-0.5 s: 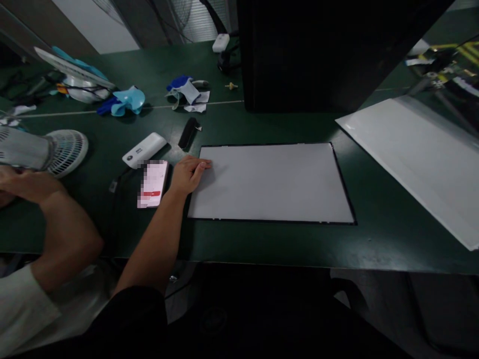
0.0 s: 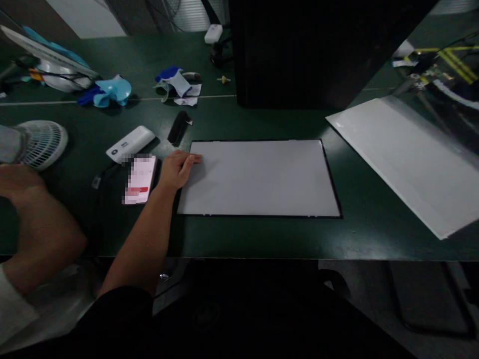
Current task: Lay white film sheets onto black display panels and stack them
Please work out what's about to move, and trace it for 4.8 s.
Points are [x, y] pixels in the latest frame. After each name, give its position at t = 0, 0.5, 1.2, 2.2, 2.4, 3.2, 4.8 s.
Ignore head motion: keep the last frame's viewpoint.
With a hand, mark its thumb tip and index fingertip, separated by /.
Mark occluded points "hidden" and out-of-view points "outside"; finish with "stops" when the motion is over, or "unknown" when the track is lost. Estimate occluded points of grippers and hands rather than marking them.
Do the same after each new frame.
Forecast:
glossy translucent film sheet: [412, 160] [412, 160] hidden [231, 173] [230, 171] [252, 173] [245, 172]
glossy translucent film sheet: hidden hidden hidden [404, 154] [404, 154] [404, 154] [385, 156]
left hand: [193, 156]/[201, 162] [197, 160]/[201, 161] [199, 162]/[198, 147] [179, 149]/[184, 139] [156, 142]/[178, 134] [189, 174]/[193, 157] [214, 217]/[209, 186]

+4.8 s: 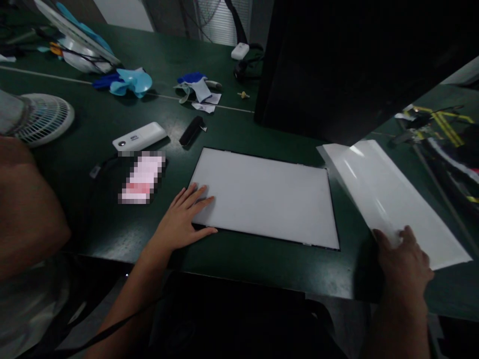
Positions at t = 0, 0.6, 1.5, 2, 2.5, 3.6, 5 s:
glossy translucent film sheet: [388, 202] [300, 185] [263, 195] [262, 195] [262, 195] [262, 195] hidden
opaque white sheet: [397, 202] [397, 202] [397, 202] [391, 203] [372, 203] [278, 207] [264, 199]
left hand: [215, 232]/[215, 199] [214, 230]/[215, 200] [205, 214]/[209, 204] [206, 214]/[208, 204] [205, 215]/[208, 204] [203, 214]/[188, 181] [195, 209]/[202, 188]
right hand: [380, 234]/[404, 226] [345, 251]/[349, 234] [322, 230]/[327, 214] [387, 248]/[413, 244] unknown

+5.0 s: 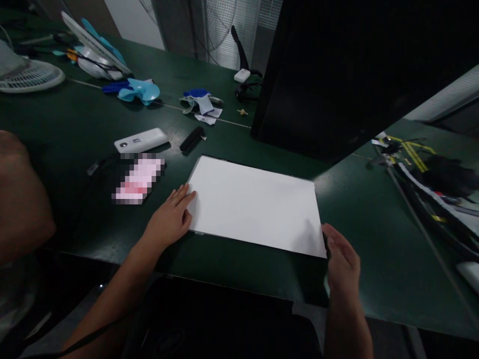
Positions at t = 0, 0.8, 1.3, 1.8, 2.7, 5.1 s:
black display panel: [256, 204] [258, 209] [283, 232] [368, 278] [392, 231] [247, 216]
opaque white sheet: [256, 203] [259, 208] [284, 229] [371, 273] [392, 222] [389, 213]
left hand: [189, 212]/[198, 192] [191, 215]/[198, 203] [208, 235]/[223, 232] [296, 255]/[302, 249] [199, 234]/[207, 224] [169, 219]/[175, 202]

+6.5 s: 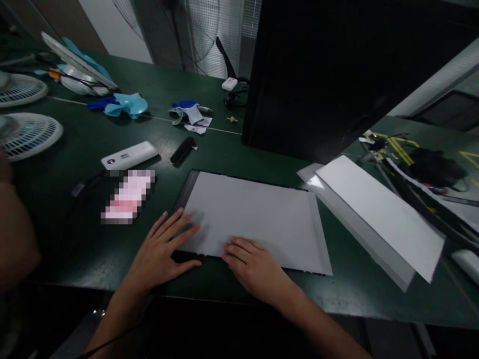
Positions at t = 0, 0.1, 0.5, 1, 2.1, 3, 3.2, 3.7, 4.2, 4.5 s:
glossy translucent film sheet: hidden hidden hidden hidden [368, 217] [368, 217] [364, 220] [363, 228] [302, 196] [245, 212]
opaque white sheet: [380, 211] [380, 211] [380, 211] hidden [263, 216] [246, 219] stops
left hand: [196, 258]/[199, 227] [195, 255]/[198, 230] [192, 243]/[191, 224] [195, 247]/[195, 225] [196, 252]/[185, 214] [196, 254]/[196, 226] [196, 254]/[194, 226] [196, 254]/[194, 226] [195, 253]/[195, 226] [195, 257]/[184, 238]
right hand: [229, 267]/[221, 258] [233, 271]/[223, 259] [321, 229]/[324, 215] unknown

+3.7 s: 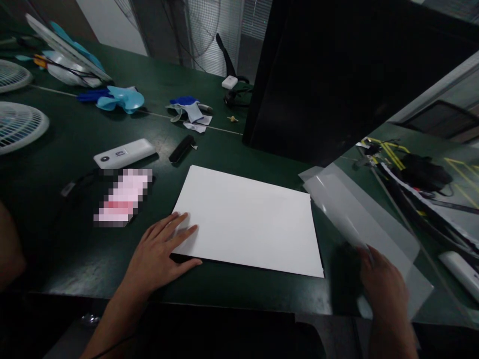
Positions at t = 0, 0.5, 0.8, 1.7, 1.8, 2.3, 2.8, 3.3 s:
glossy translucent film sheet: [367, 219] [367, 219] [367, 219] [367, 219] [367, 219] [372, 230] [372, 232] [332, 224]
glossy translucent film sheet: [363, 231] [306, 200] [248, 215] [249, 223] stops
left hand: [197, 258]/[196, 229] [197, 257]/[196, 229] [196, 261]/[185, 242] [195, 251]/[193, 226] stops
right hand: [361, 251]/[363, 247] [333, 255]/[333, 238] [265, 254]/[263, 234] [289, 243]/[291, 223] [319, 229]/[328, 214] [352, 237]/[361, 231] [348, 239]/[359, 235] [335, 253]/[340, 243]

